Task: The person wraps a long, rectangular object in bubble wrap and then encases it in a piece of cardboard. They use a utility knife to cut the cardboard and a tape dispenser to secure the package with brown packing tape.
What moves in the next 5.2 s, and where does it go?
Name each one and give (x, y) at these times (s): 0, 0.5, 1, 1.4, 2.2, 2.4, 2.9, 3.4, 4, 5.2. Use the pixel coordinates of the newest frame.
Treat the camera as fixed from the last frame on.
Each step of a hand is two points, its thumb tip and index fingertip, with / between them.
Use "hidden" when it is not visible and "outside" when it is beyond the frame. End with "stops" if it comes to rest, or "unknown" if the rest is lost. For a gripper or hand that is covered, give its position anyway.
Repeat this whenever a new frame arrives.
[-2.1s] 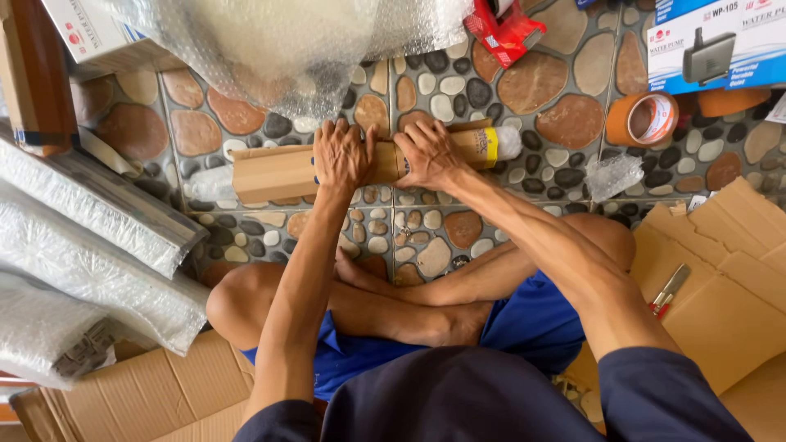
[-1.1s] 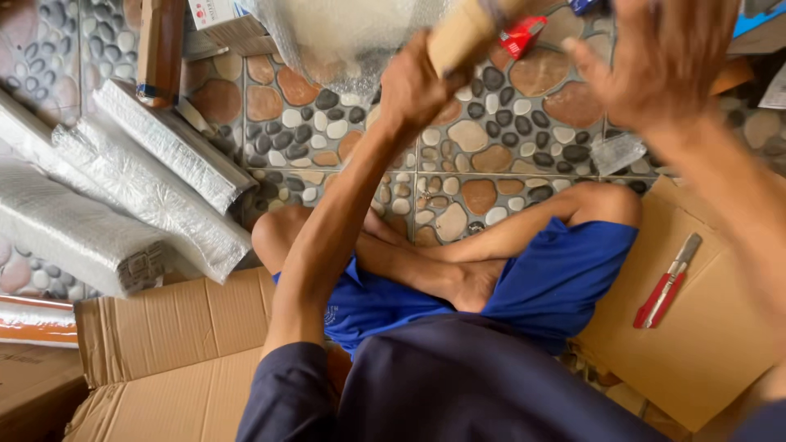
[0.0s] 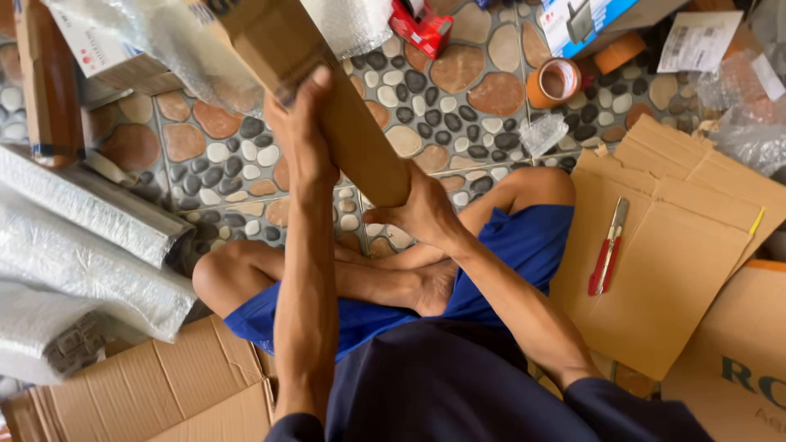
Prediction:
long cardboard-wrapped package: (301, 74) (336, 39) (361, 144) (359, 146) (357, 160) (357, 160) (353, 154) (351, 159) stops
brown packing tape roll: (553, 83) (553, 83) (505, 129) (405, 177) (382, 184) (380, 183) (377, 176) (384, 183) (372, 183) (395, 184)
left hand: (318, 76)/(310, 66) (367, 84)/(332, 58) (351, 173)/(338, 142) (382, 173)/(346, 137) (369, 174)/(354, 142) (369, 173)/(354, 141) (367, 168)/(352, 138) (362, 165)/(350, 138) (361, 163)/(352, 138) (376, 170)/(355, 140)
right hand: (366, 224)/(390, 173) (431, 127)/(453, 107) (504, 155)/(511, 147) (410, 201)/(413, 188) (386, 184)/(376, 159) (384, 183)/(373, 150) (383, 179)/(378, 148) (397, 173)/(374, 152) (373, 176)/(369, 143) (415, 231)/(412, 232)

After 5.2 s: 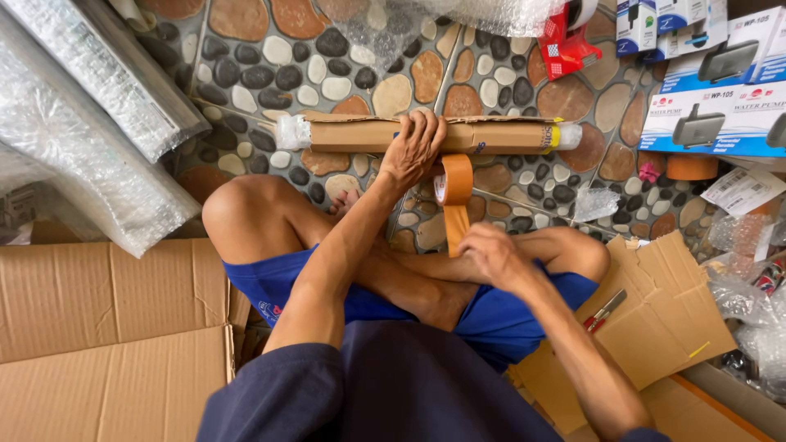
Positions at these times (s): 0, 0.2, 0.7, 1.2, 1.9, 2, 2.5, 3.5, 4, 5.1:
long cardboard-wrapped package: (427, 134) (429, 131) (435, 130) (435, 119) (560, 229) (558, 264) (525, 231) (378, 148) (379, 162) outside
brown packing tape roll: (453, 179) (453, 177) (453, 176) (458, 156) (516, 228) (489, 207) (504, 251) (394, 200) (534, 185) (773, 250)
left hand: (439, 154)/(440, 115) (439, 168)/(439, 116) (430, 141)/(440, 114) (443, 152)/(434, 106) (564, 262)/(549, 234) (550, 263)/(528, 260) (503, 231)/(501, 251) (393, 148)/(395, 127) (395, 153)/(390, 146) outside
right hand: (464, 245)/(461, 245) (463, 162)/(470, 157) (444, 103)/(448, 101) (467, 142)/(463, 156) (497, 205)/(495, 210) (495, 212)/(493, 216) (491, 240)/(500, 249) (386, 213)/(396, 203) (510, 190)/(522, 189) outside/(743, 252)

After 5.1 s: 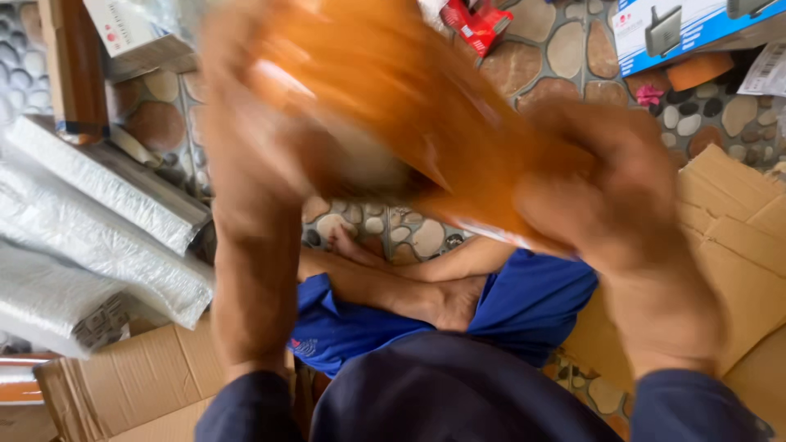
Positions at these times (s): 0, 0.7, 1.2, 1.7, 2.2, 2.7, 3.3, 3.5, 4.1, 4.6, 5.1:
long cardboard-wrapped package: (332, 110) (204, 176) (228, 105) (251, 162) (261, 174) (276, 207) (268, 171) (254, 161) (274, 168) (296, 157) (320, 168)
brown packing tape roll: (540, 190) (368, 211) (242, 123) (426, 191) (420, 191) (551, 206) (333, 177) (277, 174) (435, 191) (454, 185) (479, 184)
left hand: (386, 215)/(390, 129) (219, 266)/(112, 155) (52, 73)/(61, 42) (77, 121)/(115, 99) (402, 217)/(403, 172) (401, 230)/(407, 195) (160, 162)/(202, 99) (185, 109)/(144, 66) (121, 110)/(119, 100) (427, 194)/(441, 157) (444, 207)/(457, 175)
right hand: (522, 195)/(543, 197) (326, 197)/(363, 207) (185, 111)/(195, 101) (395, 197)/(436, 200) (399, 193)/(424, 194) (509, 215)/(553, 221) (306, 113)/(351, 146) (245, 124)/(304, 149) (415, 196)/(453, 193) (431, 185)/(456, 185) (605, 188)/(612, 176)

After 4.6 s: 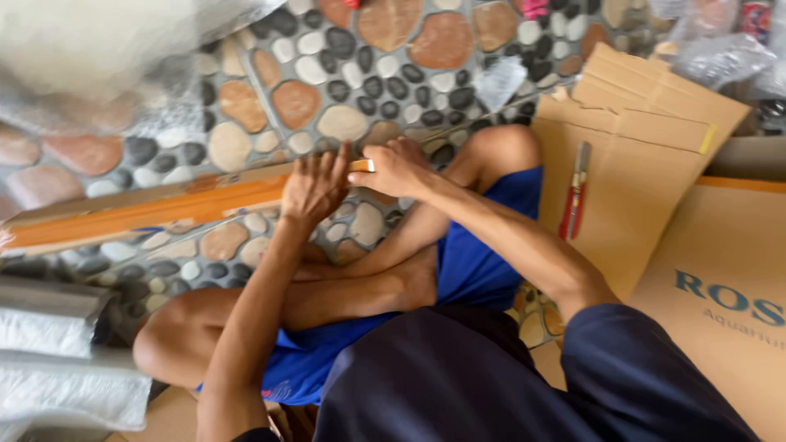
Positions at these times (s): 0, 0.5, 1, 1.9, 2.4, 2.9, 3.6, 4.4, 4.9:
long cardboard-wrapped package: (172, 206) (202, 209) (199, 219) (185, 211) (136, 231) outside outside stops
brown packing tape roll: (371, 168) (396, 162) (396, 162) (396, 162) (433, 115) (417, 110) (417, 110) (422, 87) (484, 8)
red utility knife: (575, 192) (575, 192) (561, 203) (409, 84) outside stops
left hand: (346, 185)/(346, 143) (369, 193)/(369, 160) (382, 201)/(376, 162) (367, 188)/(362, 157) (304, 171)/(309, 161) outside (141, 180)/(146, 178) (227, 202)/(217, 194) (268, 111)/(213, 60)
right hand: (346, 178)/(373, 168) (516, 129)/(520, 115) (562, 191)/(575, 192) (405, 99)/(403, 88) (417, 149)/(427, 116) (275, 280)/(261, 205) outside (410, 112)/(410, 87) (269, 0)/(290, 9)

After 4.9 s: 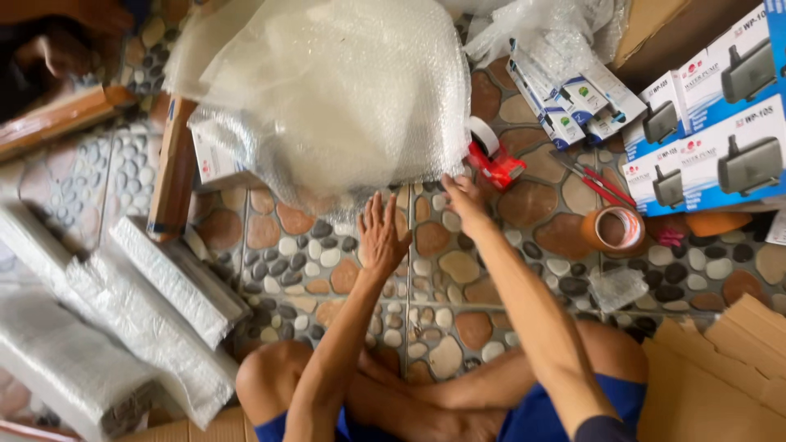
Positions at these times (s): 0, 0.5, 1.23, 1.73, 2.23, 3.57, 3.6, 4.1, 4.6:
stack of bubble wrap sheets: (338, 96) (309, 74) (312, 78) (286, 90) hidden (346, 131) stops
single bubble wrap sheet: hidden hidden (371, 154) (353, 124) (416, 207) (418, 265) (416, 262) (407, 256) (385, 262)
long white lamp box: hidden (426, 96) (426, 96) (426, 96) (426, 96) (426, 96) (426, 96) (424, 105) (543, 309)
left hand: (410, 236)/(392, 196) (270, 93)/(253, 101) (384, 127)/(356, 105) (258, 77)/(233, 69) unknown
right hand: (444, 172)/(457, 177) (400, 128)/(406, 117) (392, 120)/(385, 117) (391, 114)/(392, 104) (515, 290)/(518, 272) (459, 188)/(465, 177) (450, 175)/(459, 164) (453, 151)/(468, 146) outside

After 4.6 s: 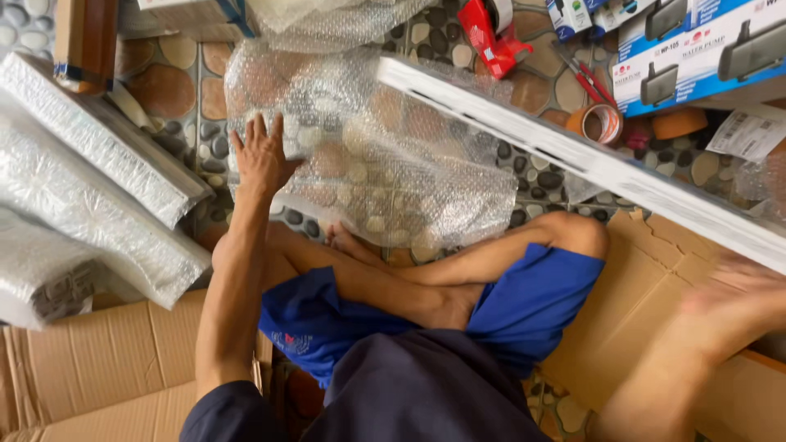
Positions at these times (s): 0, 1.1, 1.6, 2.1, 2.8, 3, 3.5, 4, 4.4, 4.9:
single bubble wrap sheet: (368, 147) (386, 137) (392, 137) (390, 121) (403, 136) (402, 143) (396, 127) (394, 99) (376, 111) (317, 95)
long white lamp box: (589, 160) (391, 176) (394, 183) (391, 174) (404, 199) (401, 205) (404, 163) (404, 77) (393, 85) (339, 71)
left hand: (308, 159)/(278, 112) (375, 183)/(375, 167) (410, 198)/(379, 162) (381, 163)/(377, 156) (406, 203)/(383, 192) (403, 211)/(380, 194) (408, 167)/(389, 163) (420, 70)/(397, 40) (386, 115)/(391, 92) (325, 158)/(304, 123)
right hand: outside (437, 231)/(428, 219) (438, 190)/(437, 187) (512, 178)/(521, 162) (487, 212)/(500, 192) (488, 214)/(505, 198) (412, 163)/(427, 138) (414, 118)/(430, 87) (403, 143)/(410, 119) (495, 54)/(522, 32)

